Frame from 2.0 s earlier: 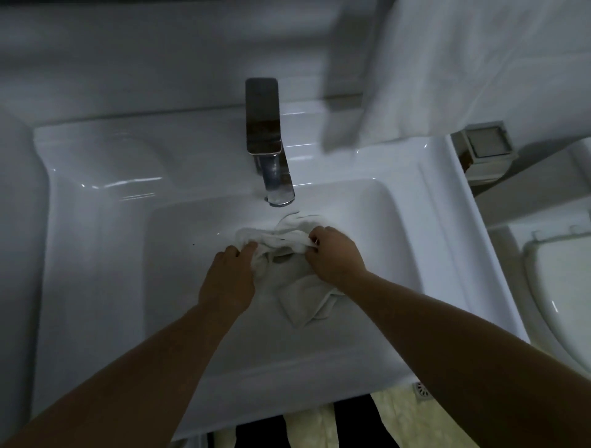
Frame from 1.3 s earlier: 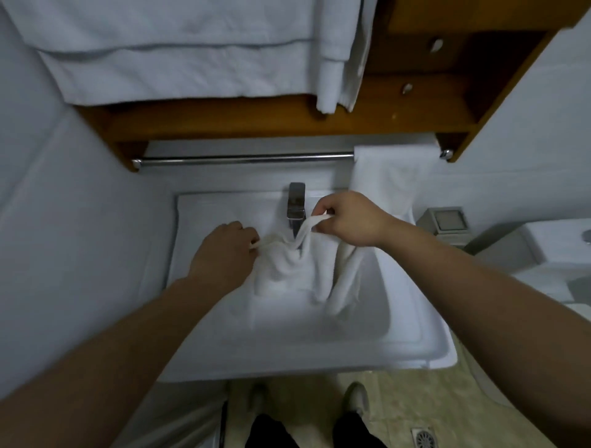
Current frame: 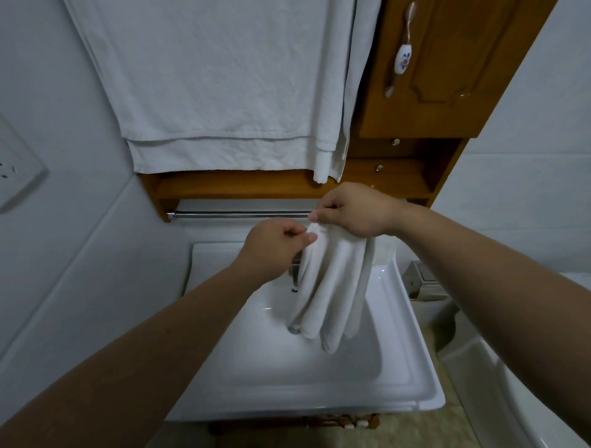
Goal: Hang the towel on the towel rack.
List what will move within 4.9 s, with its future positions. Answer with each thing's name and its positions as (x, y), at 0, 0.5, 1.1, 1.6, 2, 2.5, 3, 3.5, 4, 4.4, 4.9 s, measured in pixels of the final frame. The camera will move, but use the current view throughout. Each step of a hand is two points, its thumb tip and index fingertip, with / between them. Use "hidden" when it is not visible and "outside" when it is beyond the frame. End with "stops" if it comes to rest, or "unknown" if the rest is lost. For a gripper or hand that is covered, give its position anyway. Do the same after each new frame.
small white hand towel: (332, 282) (318, 279) (300, 275) (295, 272) (300, 273) (308, 282) (317, 281) (323, 267) (335, 273) (331, 254) (343, 226)
left hand: (313, 232)/(308, 242) (308, 227)/(300, 244) (264, 217)/(264, 217) (201, 221)/(204, 222) (196, 224)/(199, 224) (253, 224)/(259, 223) (294, 221)/(295, 227) (306, 234)/(298, 233) (320, 224)/(321, 221) (305, 234)/(305, 221) (300, 259)/(296, 241)
right hand: (307, 213)/(328, 231) (306, 220)/(310, 215) (313, 233)/(316, 230) (341, 241)/(339, 242) (368, 239)/(382, 257) (321, 224)/(322, 218) (310, 223)/(318, 240) (325, 199)/(335, 221) (333, 198)/(338, 218) (338, 178)/(344, 203) (354, 141)/(358, 164)

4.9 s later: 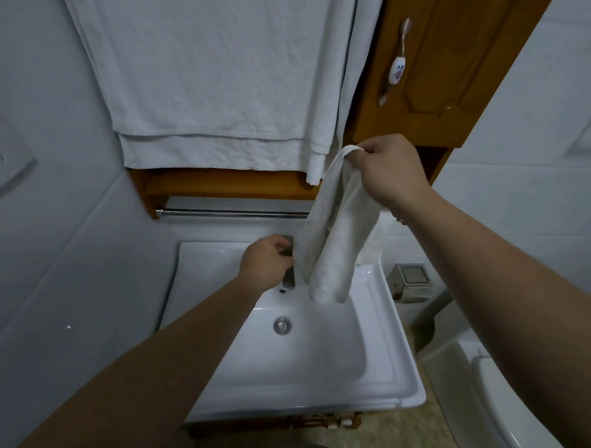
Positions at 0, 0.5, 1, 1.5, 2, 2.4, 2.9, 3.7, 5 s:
small white hand towel: (337, 226) (337, 226) (340, 228) (337, 257) (292, 308) (313, 282) (306, 282) (306, 283) (298, 268)
left hand: (292, 259)/(289, 241) (291, 266)/(297, 259) (287, 249)/(285, 247) (290, 243)/(282, 248) (313, 244)/(307, 215) (303, 231)/(320, 222) (299, 220)/(313, 216) (295, 218)/(318, 220) (302, 211)/(310, 212)
right hand: (351, 146)/(352, 167) (359, 135)/(352, 154) (393, 138)/(379, 154) (382, 195)/(380, 199) (322, 234)/(306, 228) (296, 243)/(296, 228) (307, 211)/(308, 213) (299, 230)/(299, 228) (303, 204)/(301, 209)

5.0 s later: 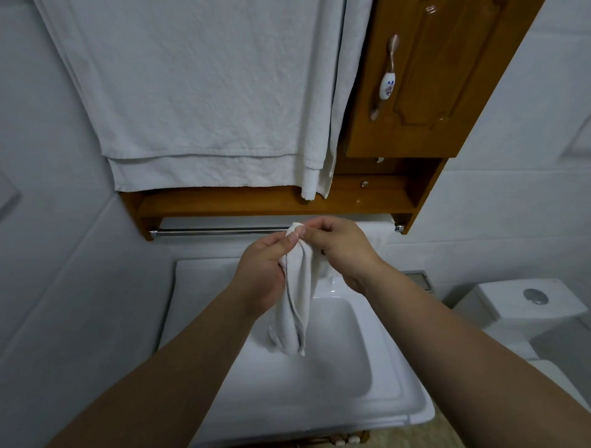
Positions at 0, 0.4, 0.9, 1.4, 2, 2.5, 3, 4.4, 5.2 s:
small white hand towel: (295, 291) (289, 291) (280, 274) (286, 242) (291, 277) (286, 258) (269, 298) (331, 267) (344, 243)
left hand: (297, 232)/(306, 231) (290, 222)/(296, 223) (290, 194)/(300, 187) (263, 154)/(272, 154) (218, 194)/(221, 196) (208, 187)/(212, 190) (296, 225)/(303, 220) (307, 254)/(309, 241) (300, 279)/(302, 271)
right hand: (298, 225)/(297, 230) (296, 238)/(293, 226) (286, 265)/(284, 260) (312, 311)/(314, 308) (359, 263)/(360, 254) (364, 239)/(370, 238) (296, 236)/(298, 205) (340, 164)/(330, 174) (374, 120)/(360, 130)

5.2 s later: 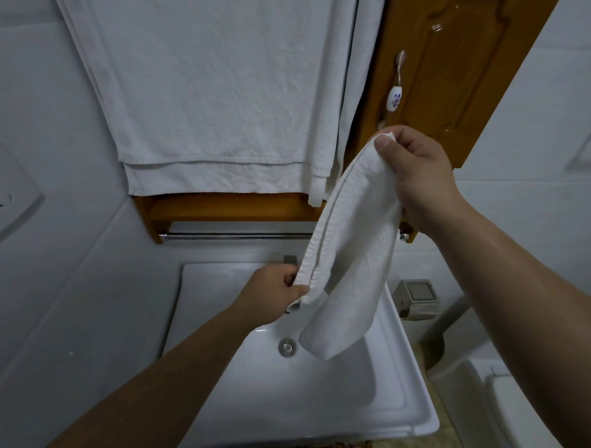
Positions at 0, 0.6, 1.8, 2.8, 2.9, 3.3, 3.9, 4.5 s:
small white hand towel: (351, 249) (361, 240) (352, 246) (333, 278) (323, 274) (305, 274) (308, 302) (301, 314)
left hand: (306, 285)/(308, 276) (298, 294)/(294, 295) (305, 287)/(297, 283) (254, 248)/(261, 250) (248, 239)/(254, 240) (281, 225)/(287, 233) (307, 225)/(321, 236) (295, 242)/(304, 244)
right hand: (382, 132)/(368, 141) (388, 125)/(374, 133) (372, 135)/(360, 145) (411, 189)/(403, 196) (404, 196)/(397, 204) (356, 210)/(352, 211) (314, 233)/(309, 228) (287, 269)/(298, 238)

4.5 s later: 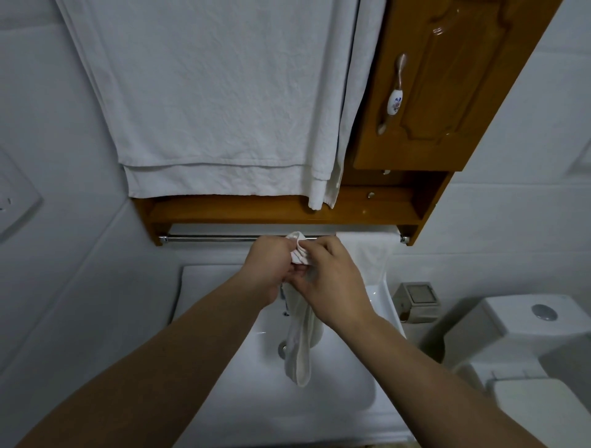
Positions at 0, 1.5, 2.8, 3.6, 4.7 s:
small white hand towel: (301, 319) (351, 285) (310, 263) (290, 259) (228, 275)
left hand: (295, 246)/(304, 248) (315, 280)/(321, 272) (259, 229)/(276, 231) (265, 255)/(272, 255) (191, 240)/(198, 243)
right hand: (287, 273)/(298, 242) (363, 227)/(354, 225) (350, 219)/(348, 221) (325, 218)/(325, 218) (252, 245)/(251, 244)

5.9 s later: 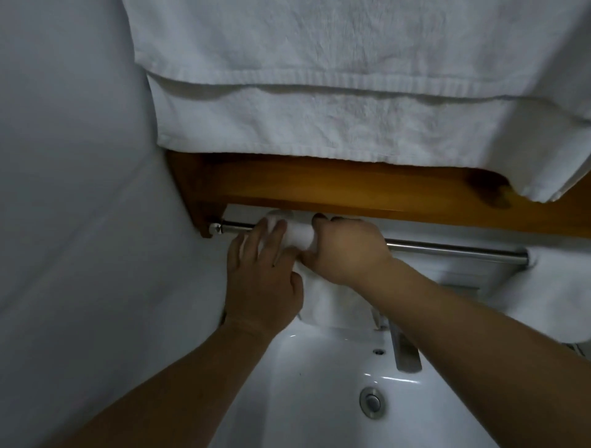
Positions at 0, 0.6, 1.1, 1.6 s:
small white hand towel: (321, 294) (318, 278) (318, 275) (325, 279)
left hand: (289, 270)/(291, 253) (305, 246)/(295, 222) (328, 243)/(307, 222) (335, 248)/(313, 232)
right hand: (293, 250)/(318, 230) (332, 261)/(359, 236) (338, 254)/(371, 244) (344, 264)/(373, 246)

